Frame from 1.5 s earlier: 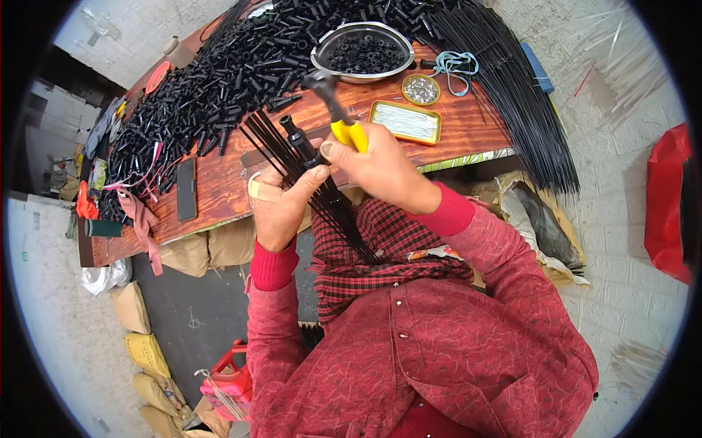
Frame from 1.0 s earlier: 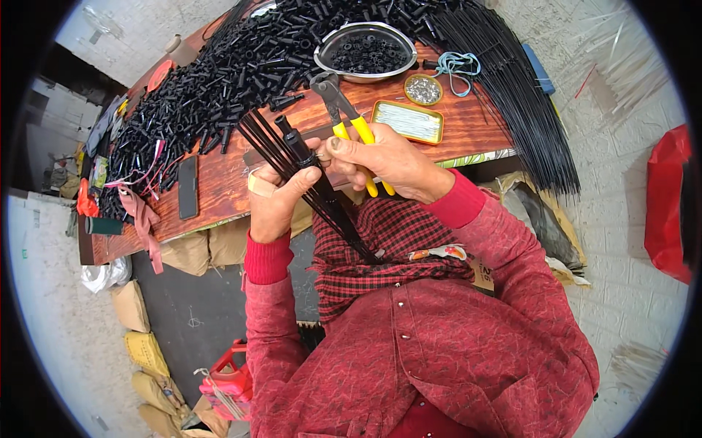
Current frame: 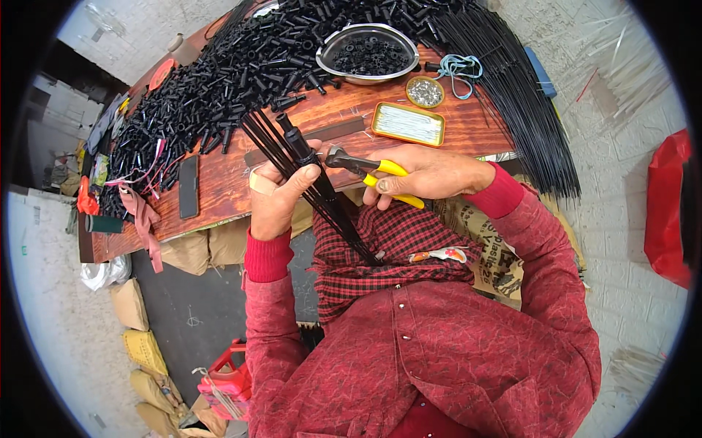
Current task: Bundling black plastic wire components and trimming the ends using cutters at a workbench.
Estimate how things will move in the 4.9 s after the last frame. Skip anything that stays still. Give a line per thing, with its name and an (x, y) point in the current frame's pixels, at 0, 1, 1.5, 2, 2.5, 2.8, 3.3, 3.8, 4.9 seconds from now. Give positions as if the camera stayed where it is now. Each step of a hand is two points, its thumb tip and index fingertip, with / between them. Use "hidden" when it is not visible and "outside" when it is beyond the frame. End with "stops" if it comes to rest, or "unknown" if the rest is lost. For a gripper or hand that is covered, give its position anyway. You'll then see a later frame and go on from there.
yellow-handled cutters: (375, 173) (379, 153) (379, 162) (384, 158) (365, 160) (355, 161) (362, 145) (368, 145) (358, 166)
black rib bundle with long sleeve: (315, 187) (320, 188) (318, 193) (319, 192) (315, 188) (310, 192) (311, 194) (314, 194) (303, 199)
left hand: (317, 168)/(316, 147) (325, 165)/(324, 145) (319, 171)/(320, 149) (323, 171)/(323, 148) (314, 163)/(314, 144) (302, 165)/(301, 146) (308, 171)/(306, 151) (312, 170)/(310, 150) (291, 176)/(294, 154)
right hand: (377, 187)/(369, 187) (396, 156)/(389, 145) (385, 172)/(385, 178) (383, 171)/(382, 180) (365, 172)/(381, 174) (355, 168)/(365, 160) (369, 160)/(376, 146) (376, 163)/(384, 150) (349, 181)/(360, 193)

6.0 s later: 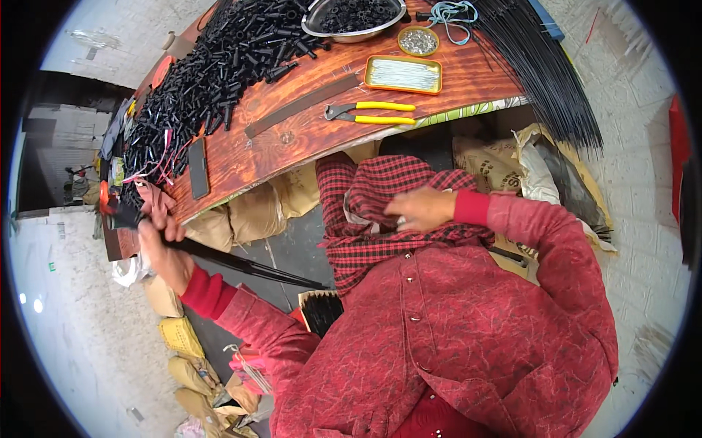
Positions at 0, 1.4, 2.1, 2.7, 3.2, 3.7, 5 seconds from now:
black rib bundle threaded on wire: hidden (377, 151) (353, 153) (347, 151) (348, 153) (346, 162) (331, 159)
left hand: (140, 224)/(145, 208) (390, 217)/(401, 213) (326, 116)/(268, 72) (326, 101)/(287, 58) (334, 109)/(262, 52) (311, 114)/(295, 88) (288, 111)/(284, 99)
right hand: (403, 226)/(399, 213) (359, 167)/(375, 176) (335, 159)/(333, 143) (336, 109)/(324, 86) (320, 73)/(318, 72) (326, 77)/(324, 89) (293, 125)/(287, 111)

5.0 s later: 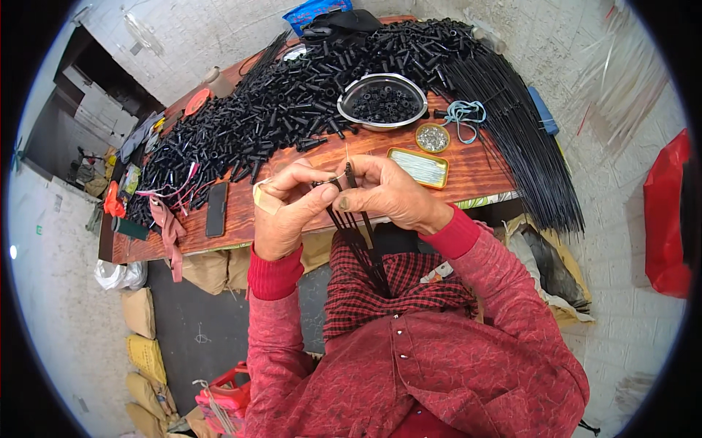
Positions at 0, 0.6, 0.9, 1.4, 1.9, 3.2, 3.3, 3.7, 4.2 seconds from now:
black rib bundle threaded on wire: (360, 235) (353, 241) (351, 223) (384, 193) (404, 191) (353, 218) stops
left hand: (333, 191)/(331, 180) (310, 218)/(304, 202) (314, 206)/(309, 189) (384, 109)/(383, 102) (387, 104)/(386, 95) (299, 147)/(309, 130) (299, 144)/(311, 127) (303, 153)/(314, 133) (297, 159)/(312, 145)
right hand: (337, 203)/(333, 190) (319, 221)/(316, 209) (325, 207)/(324, 200) (370, 171)/(365, 171) (397, 162)/(387, 162) (336, 175)/(326, 170) (336, 174)/(327, 168) (334, 176)/(323, 168) (329, 182)/(322, 173)

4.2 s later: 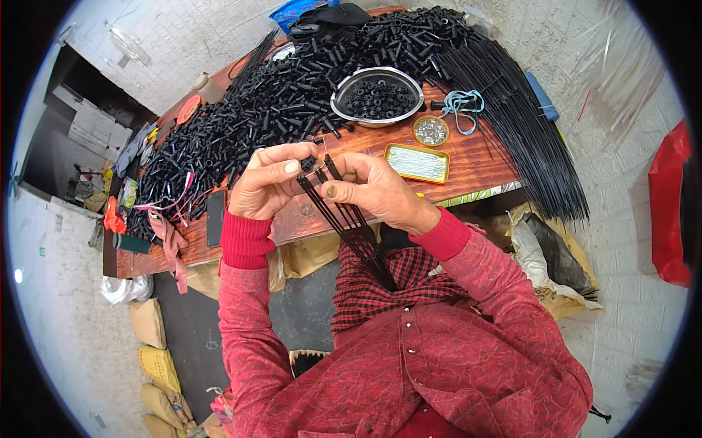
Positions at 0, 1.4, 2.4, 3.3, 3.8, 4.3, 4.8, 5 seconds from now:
small black plastic hub: (308, 163) (319, 163) (333, 171) (296, 166) (285, 166) (288, 172) (281, 175) (289, 168)
left hand: (290, 167)/(304, 150) (319, 182)/(317, 146) (327, 186)/(315, 164) (299, 182)/(294, 156) (291, 179)/(288, 153) (290, 184)/(290, 154) (295, 181)/(292, 153) (303, 176)/(292, 140)
right hand: (325, 189)/(317, 179) (331, 181)/(320, 176) (348, 186)/(326, 181) (307, 187)/(303, 180) (305, 186)/(304, 178) (308, 188)/(316, 193) (308, 194)/(320, 187) (312, 183)/(319, 155)

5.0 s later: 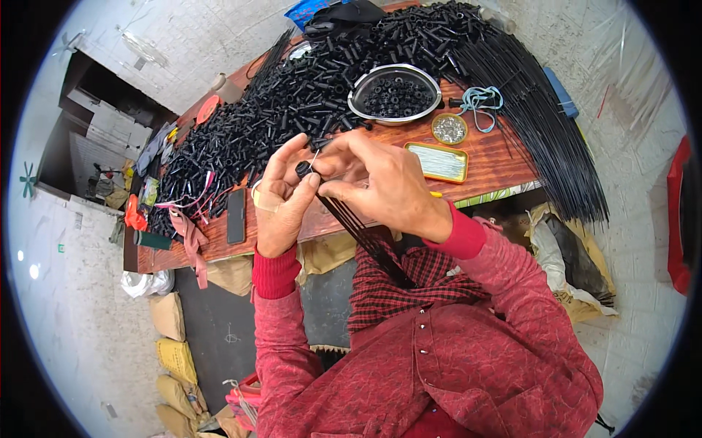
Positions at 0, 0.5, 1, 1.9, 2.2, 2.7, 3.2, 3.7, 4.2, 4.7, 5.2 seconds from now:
yellow-handled cutters: (435, 194) (435, 194) (398, 195) (395, 165) (407, 149) (452, 187) (474, 190) (436, 187) (424, 179) (422, 172) (417, 168)
black rib bundle threaded on wire: (359, 230) (372, 220) (354, 226) (359, 232) (361, 232) (372, 245) (372, 260) (369, 245) (372, 238) (371, 235) (366, 231)
small black plastic hub: (304, 169) (326, 152) (291, 163) (317, 168) (337, 159) (371, 174) (386, 170) (354, 177) (349, 173) (346, 171) (335, 166)
left hand: (317, 177)/(307, 141) (339, 159)/(335, 133) (291, 165)/(299, 143) (324, 174)/(338, 150) (348, 164)/(357, 145) (382, 181)/(395, 160) (394, 177)/(409, 155) (362, 181)/(378, 159) (353, 180)/(374, 156) (347, 176)/(368, 155) (326, 173)/(355, 144)
right hand: (327, 184)/(333, 156) (346, 145)/(353, 140) (414, 206)/(416, 193) (412, 184)/(407, 176) (429, 165)/(422, 148) (455, 199)/(463, 216) (482, 188)/(476, 208) (455, 207)/(451, 201) (447, 200)/(435, 194) (436, 180)/(430, 189) (429, 183)/(426, 190)

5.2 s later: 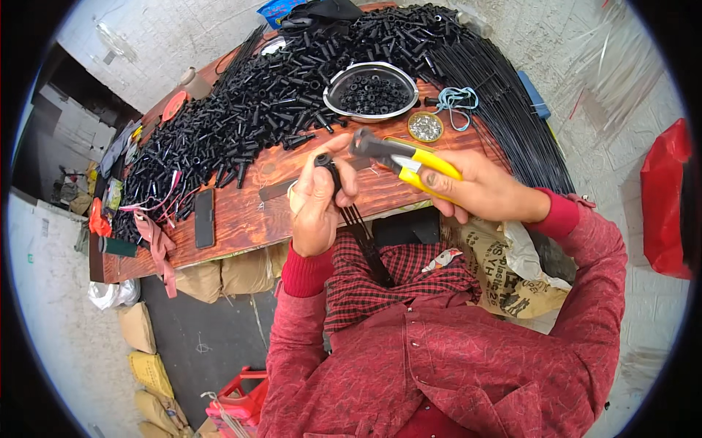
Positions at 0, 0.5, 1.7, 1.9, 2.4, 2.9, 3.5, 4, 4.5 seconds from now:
yellow-handled cutters: (409, 163) (400, 163) (408, 167) (409, 157) (437, 119) (430, 147) (430, 132) (416, 131) (419, 121)
black rib bundle threaded on wire: (358, 228) (359, 227) (366, 231) (358, 228) (346, 224) (351, 219) (353, 220) (350, 216) (353, 214)
small black plastic hub: (324, 161) (324, 164) (332, 166) (317, 161) (287, 161) (292, 156) (294, 158) stops
yellow rectangular tray of wires: (407, 155) (407, 155) (407, 155) (407, 155) (407, 155) (407, 155) (420, 145) (408, 150) (404, 152)
left hand: (316, 167)/(343, 138) (312, 170)/(348, 155) (327, 170)/(354, 156) (311, 163)/(332, 147) (284, 162)/(304, 147) (287, 159)/(308, 144) (290, 162)/(309, 143) (291, 161)/(310, 143) (293, 157)/(314, 142)
right hand: (423, 177)/(416, 185) (422, 175)/(413, 171) (427, 176)/(423, 186) (427, 164)/(415, 170) (436, 124)/(440, 122) (433, 155)/(442, 148) (435, 138)/(437, 133) (431, 130)/(427, 126) (430, 125)/(427, 118)

